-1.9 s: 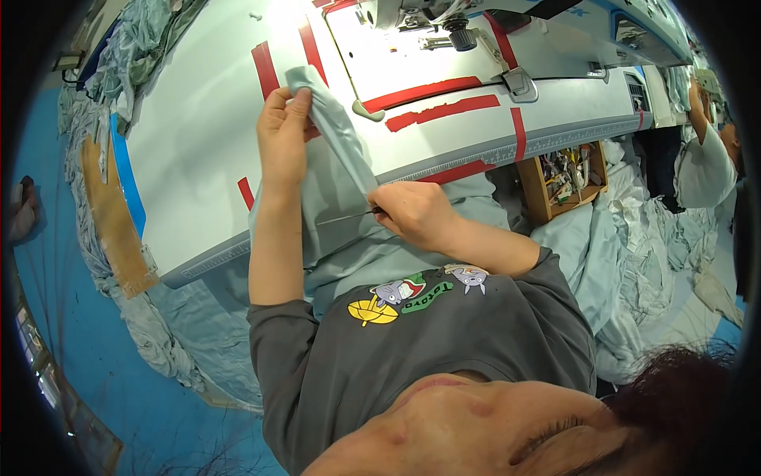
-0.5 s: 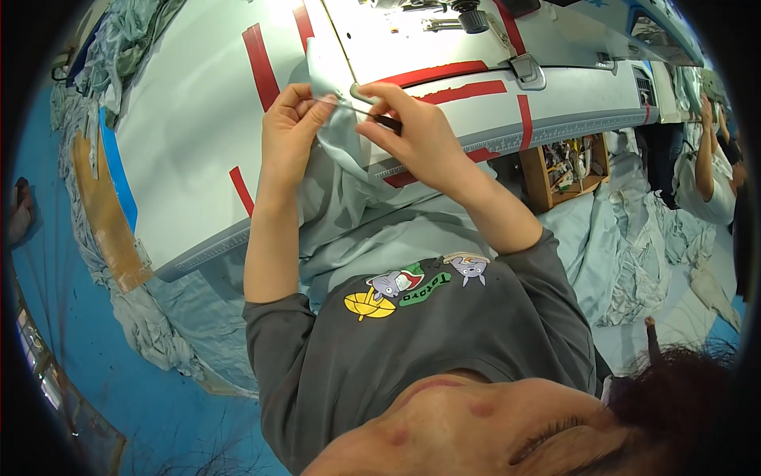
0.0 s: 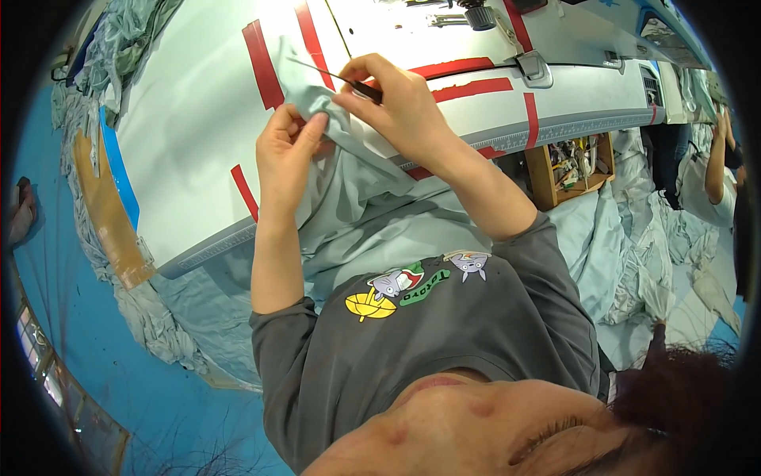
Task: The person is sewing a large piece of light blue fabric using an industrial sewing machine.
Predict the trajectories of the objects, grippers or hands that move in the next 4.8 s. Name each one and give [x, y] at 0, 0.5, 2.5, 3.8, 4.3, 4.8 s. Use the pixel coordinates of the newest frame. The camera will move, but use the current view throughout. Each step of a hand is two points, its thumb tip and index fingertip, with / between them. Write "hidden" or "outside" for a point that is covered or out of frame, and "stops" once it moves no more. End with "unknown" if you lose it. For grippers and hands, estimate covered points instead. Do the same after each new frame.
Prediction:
light blue fabric: [342, 176] [328, 154] [331, 179] stops
dark-handled awl: [351, 83] [308, 223] [359, 132] stops
left hand: [320, 113]/[317, 115] [322, 111]/[325, 101] [317, 123]/[332, 113] stops
right hand: [341, 109]/[351, 89] [342, 212]/[331, 195] [402, 154]/[367, 127] [404, 152]/[368, 126] unknown

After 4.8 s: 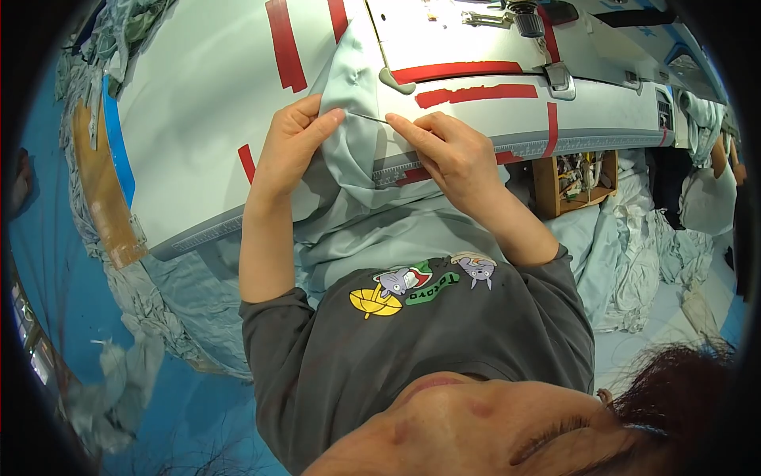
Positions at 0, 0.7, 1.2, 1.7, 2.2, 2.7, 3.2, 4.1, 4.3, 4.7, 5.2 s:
light blue fabric: [347, 167] [355, 176] [362, 182] [364, 164] [374, 160] [378, 158] [352, 227] [361, 176] [357, 170] [356, 180] [362, 186]
dark-handled awl: [380, 120] [368, 155] [451, 226] [517, 170] [450, 177] [382, 187] [323, 198] [442, 133] [371, 87] [404, 68] [390, 138]
left hand: [339, 111]/[354, 105] [358, 124]/[376, 121] [374, 116]/[366, 108] [330, 81]/[321, 79] [369, 82]/[360, 44] [389, 50]/[385, 36] [383, 98]/[374, 86] [337, 124]/[358, 111] [326, 139]/[358, 130] [349, 124]/[357, 134] [338, 122]/[356, 132]
right hand: [422, 148]/[392, 117] [401, 165]/[379, 146] [428, 195]/[411, 194] [488, 171]/[496, 133] [424, 210]/[439, 185] [465, 177]/[474, 161] [345, 194]/[334, 181] [419, 130]/[405, 91] [359, 108]/[340, 85] [381, 96]/[371, 88] [425, 152]/[393, 123]

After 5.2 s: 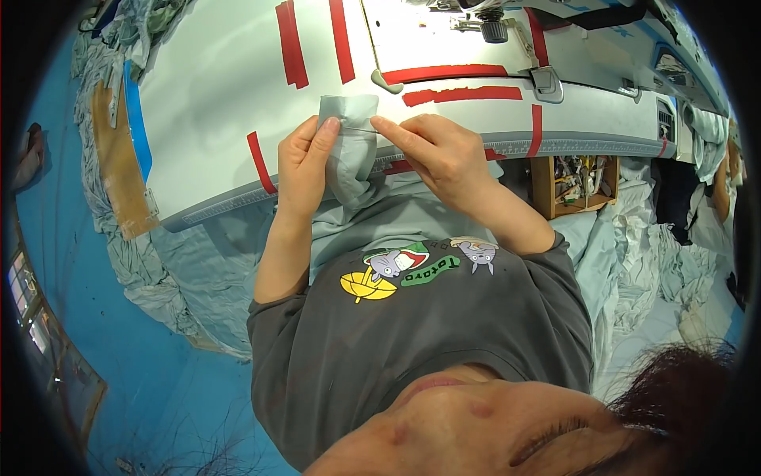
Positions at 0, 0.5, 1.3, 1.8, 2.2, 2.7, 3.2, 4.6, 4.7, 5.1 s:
light blue fabric: [350, 173] [350, 175] [356, 180] [391, 218] [357, 246] [358, 247] [369, 244] [382, 164] stops
dark-handled awl: [376, 132] [374, 130] [376, 140] [416, 197] [461, 269] [461, 272] [494, 213] hidden hidden hidden
left hand: [331, 117]/[348, 126] [331, 124]/[338, 148] [339, 129]/[356, 142] [373, 218]/[376, 214] [386, 367]/[406, 365] [378, 378]/[408, 370] [389, 352]/[416, 350] [379, 78]/[381, 54] stops
right hand: [408, 146]/[377, 120] [410, 145]/[379, 118] [404, 155]/[374, 129] [433, 147]/[422, 133] [435, 247]/[410, 234] [435, 244]/[413, 242] [488, 224]/[456, 210] [445, 158]/[448, 150] [448, 161]/[452, 154] [422, 149]/[431, 142]

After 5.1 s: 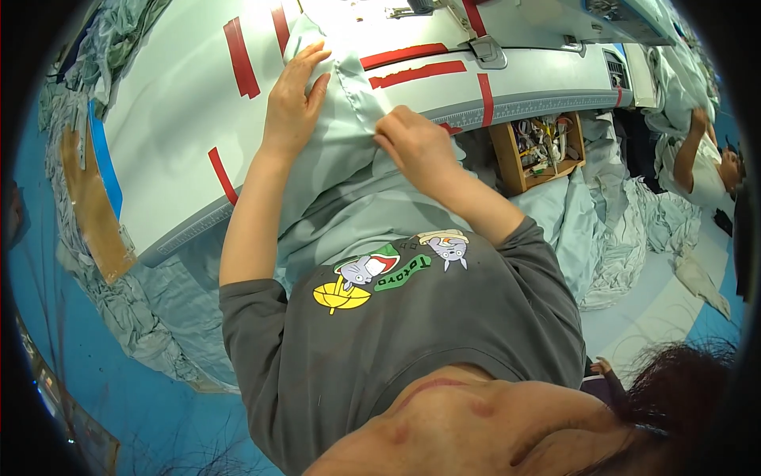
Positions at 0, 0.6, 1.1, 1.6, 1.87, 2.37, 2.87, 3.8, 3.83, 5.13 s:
light blue fabric: [339, 155] [342, 169] [348, 157] [348, 157] [358, 171] [337, 188] [341, 180] [327, 161] [332, 160] [348, 149]
left hand: [328, 73]/[329, 51] [362, 96]/[355, 59] [347, 93]/[349, 57] [363, 116]/[366, 100] [363, 114]/[349, 110] [301, 114]/[294, 114] [317, 111]/[310, 108] [295, 98]/[300, 90] [302, 101]/[307, 91] [331, 123]/[342, 102]
right hand: [377, 137]/[385, 128] [419, 113]/[421, 115] [390, 125]/[406, 123] [391, 144]/[410, 133] [376, 154]/[384, 145] [442, 165]/[443, 155] [527, 159]/[531, 160] [357, 153]/[353, 143] [367, 144]/[364, 134] [413, 105]/[386, 88]

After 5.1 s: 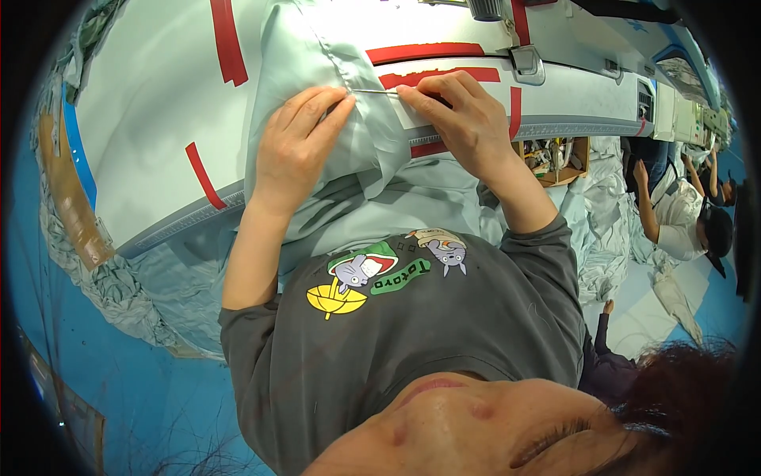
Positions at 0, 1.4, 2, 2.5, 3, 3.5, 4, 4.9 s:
light blue fabric: [351, 155] [346, 163] [328, 157] [321, 141] [331, 146] [379, 167] [319, 131] [281, 153]
dark-handled awl: [390, 92] [358, 84] [567, 171] hidden hidden hidden hidden hidden
left hand: [333, 121]/[349, 98] [344, 127]/[338, 99] [321, 104]/[289, 46] [278, 56]/[263, 55] [307, 72]/[295, 57] [364, 110]/[356, 92] [187, 91]/[185, 84] [166, 152]/[166, 127]
right hand: [431, 108]/[404, 87] [351, 95]/[352, 81] [568, 163]/[564, 160] [537, 156]/[541, 148] [419, 156]/[420, 155] [406, 91]/[417, 46] [438, 55]/[435, 62] [412, 84]/[367, 74]

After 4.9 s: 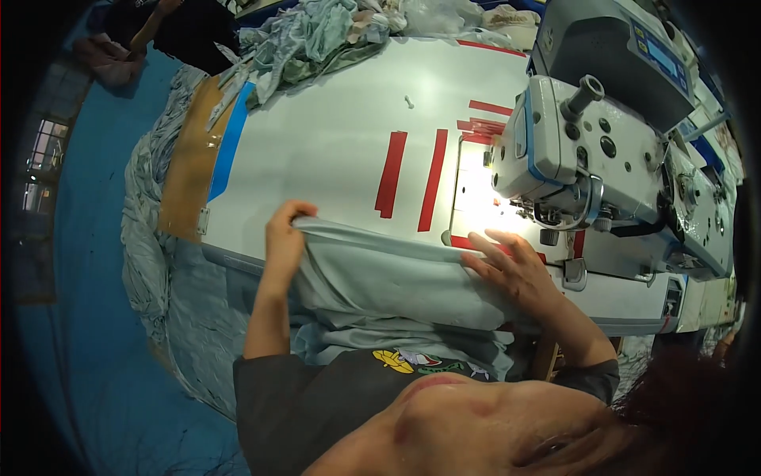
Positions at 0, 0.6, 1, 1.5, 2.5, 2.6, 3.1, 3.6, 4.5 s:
light blue fabric: [386, 280] [424, 238] [415, 227] [432, 260] [434, 251] [434, 249] [451, 244] [450, 241] [450, 297]
left hand: [304, 221]/[315, 204] [383, 108]/[386, 99] [433, 326]/[470, 289] [467, 324]/[470, 301] [455, 297]/[451, 294] [454, 293]/[448, 290] [448, 267]/[433, 267] [444, 278]/[429, 272] [480, 285]/[499, 222]
right hand: [491, 272]/[466, 255] [503, 246]/[498, 225] [505, 258]/[494, 249] [505, 263]/[502, 257] [509, 262]/[514, 261] [509, 264]/[512, 262] [507, 232]/[525, 233] [517, 231]/[521, 228] [522, 239]/[510, 215]

